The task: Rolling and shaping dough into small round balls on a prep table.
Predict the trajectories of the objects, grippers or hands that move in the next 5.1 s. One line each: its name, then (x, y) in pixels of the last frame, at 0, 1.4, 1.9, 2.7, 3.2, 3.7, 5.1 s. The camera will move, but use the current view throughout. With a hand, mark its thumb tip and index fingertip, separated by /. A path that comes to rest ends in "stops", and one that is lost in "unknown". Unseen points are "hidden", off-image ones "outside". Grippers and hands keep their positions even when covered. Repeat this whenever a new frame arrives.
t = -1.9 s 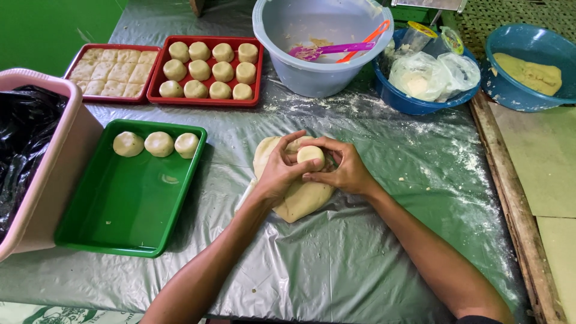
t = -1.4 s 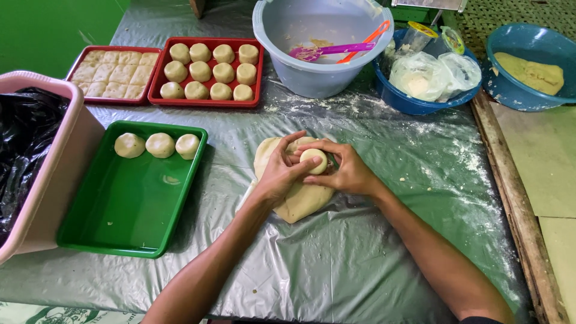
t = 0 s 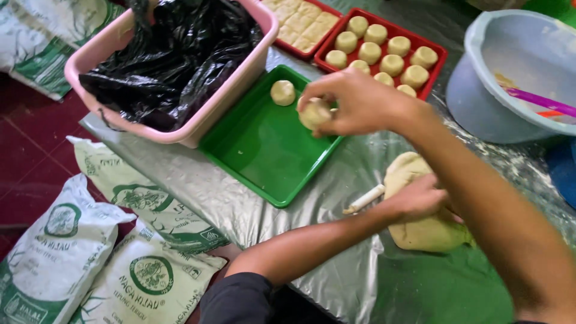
small round dough ball: (315, 114) (267, 97) stops
left hand: (468, 205)/(476, 200) (467, 203)/(476, 194) (452, 191)/(467, 188) (471, 216)/(485, 178) (457, 254)/(494, 183) (447, 231)/(488, 181) (434, 232)/(477, 163)
right hand: (319, 135)/(302, 110) (292, 120)/(272, 95) (497, 200)/(501, 175) (449, 234)/(464, 196) (457, 223)/(463, 207) (477, 224)/(480, 221) (454, 231)/(458, 199)

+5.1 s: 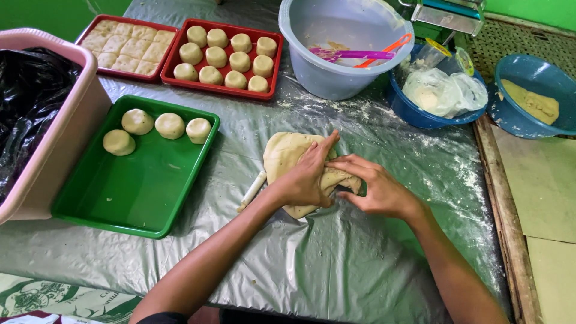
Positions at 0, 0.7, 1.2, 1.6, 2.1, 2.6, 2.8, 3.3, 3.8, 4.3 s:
small round dough ball: hidden hidden (362, 180) (367, 175) (377, 163) (383, 172) (369, 159) (322, 159) (308, 167) (309, 161)
left hand: (327, 201)/(334, 129) (332, 197)/(343, 145) (333, 195)/(344, 147) (335, 192)/(346, 146) (334, 194)/(345, 147) (344, 188)/(340, 137) (346, 176)/(333, 125) (345, 154)/(352, 150) (309, 130)/(318, 173) (322, 139)/(311, 170)
right hand: (336, 195)/(328, 167) (345, 182)/(343, 176) (355, 186)/(359, 184) (347, 178)/(356, 181) (369, 151)/(363, 135) (391, 133)/(381, 173) (386, 144)/(369, 140) (322, 173)/(331, 158) (362, 152)/(361, 144) (348, 196)/(344, 178)

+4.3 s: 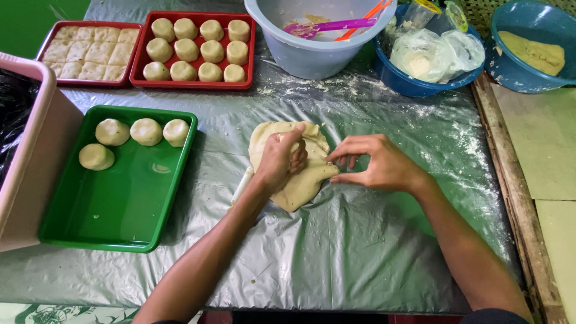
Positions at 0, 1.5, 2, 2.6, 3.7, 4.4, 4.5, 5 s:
small round dough ball: (291, 149) (304, 153) (298, 150) (295, 148) (293, 155) (295, 156) (307, 145) (327, 159)
left hand: (301, 125)/(294, 159) (323, 148)/(323, 146) (316, 136)/(307, 157) (321, 140)/(320, 140) (308, 129)/(317, 129) (300, 129)/(304, 159) (285, 122)/(313, 131) (298, 138)/(354, 149)
right hand: (334, 180)/(328, 163) (323, 150)/(325, 131) (334, 142)/(330, 129) (333, 142)/(329, 132) (336, 146)/(330, 141) (339, 150)/(354, 107) (336, 161)/(350, 113) (319, 167)/(312, 157)

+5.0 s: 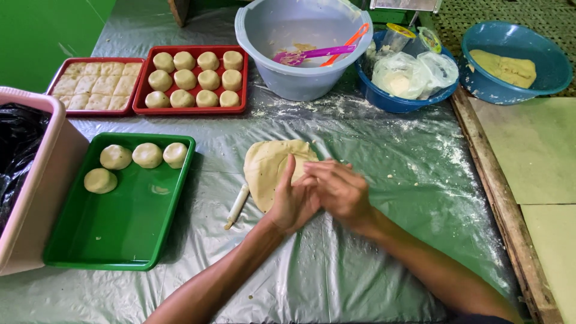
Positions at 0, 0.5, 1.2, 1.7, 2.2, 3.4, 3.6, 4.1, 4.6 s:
small round dough ball: (317, 172) (338, 186) (285, 170) (289, 170) (284, 163) (287, 172) (289, 170) (281, 169) (282, 169)
left hand: (289, 153)/(342, 161) (301, 165)/(338, 159) (300, 146)/(302, 165) (286, 152)/(296, 164) (300, 156)/(296, 158) (300, 154)/(312, 153) (311, 158)/(315, 159) (297, 145)/(290, 169) (290, 160)/(289, 144)
right hand: (310, 180)/(303, 170) (351, 144)/(335, 181) (349, 147)/(329, 131) (316, 168)/(310, 154) (319, 192)/(319, 183) (313, 171)/(314, 160) (303, 168)/(307, 164) (318, 157)/(313, 145) (317, 160)/(313, 149)

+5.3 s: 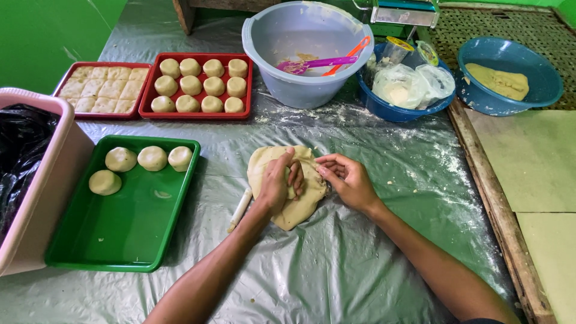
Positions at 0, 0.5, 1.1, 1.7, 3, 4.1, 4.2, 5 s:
small round dough ball: (288, 179) (290, 177) (291, 179) hidden hidden (330, 190) (333, 190) (313, 187)
left hand: (291, 148)/(290, 184) (305, 153)/(302, 165) (291, 147)/(297, 172) (293, 157)/(351, 170) (263, 151)/(311, 167) (324, 186)/(314, 132) (330, 195)/(320, 141) (295, 155)/(285, 117)
right hand: (320, 169)/(317, 160) (328, 161)/(325, 156) (326, 163)/(323, 158) (327, 172)/(315, 183) (290, 179)/(286, 170) (352, 153)/(330, 101) (353, 147)/(328, 106) (325, 203)/(309, 134)

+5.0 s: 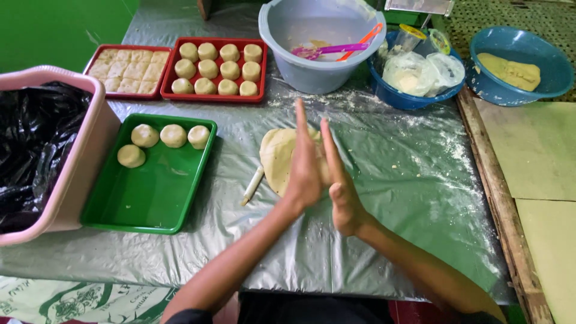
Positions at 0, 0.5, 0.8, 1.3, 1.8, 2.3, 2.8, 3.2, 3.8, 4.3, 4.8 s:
small round dough ball: (324, 171) (326, 170) (333, 170) (347, 169) (312, 164) (318, 153) (326, 161) (328, 164) (319, 170) (318, 173) (318, 166)
left hand: (307, 140)/(298, 103) (309, 142)/(290, 103) (355, 200)/(357, 135) (349, 177)/(347, 123) (294, 121)/(313, 131) (331, 154)/(327, 150) (337, 163)/(331, 161) (338, 166)/(333, 162) (331, 170)/(326, 163) (328, 176)/(323, 171) (326, 165)/(321, 165)
right hand: (336, 185)/(321, 120) (344, 155)/(327, 120) (378, 119)/(346, 92) (368, 128)/(351, 90) (319, 177)/(322, 126) (313, 170)/(321, 137) (304, 163)/(311, 153) (306, 172)/(308, 159) (303, 175)/(298, 159) (303, 177)/(295, 154) (303, 177)/(297, 143)

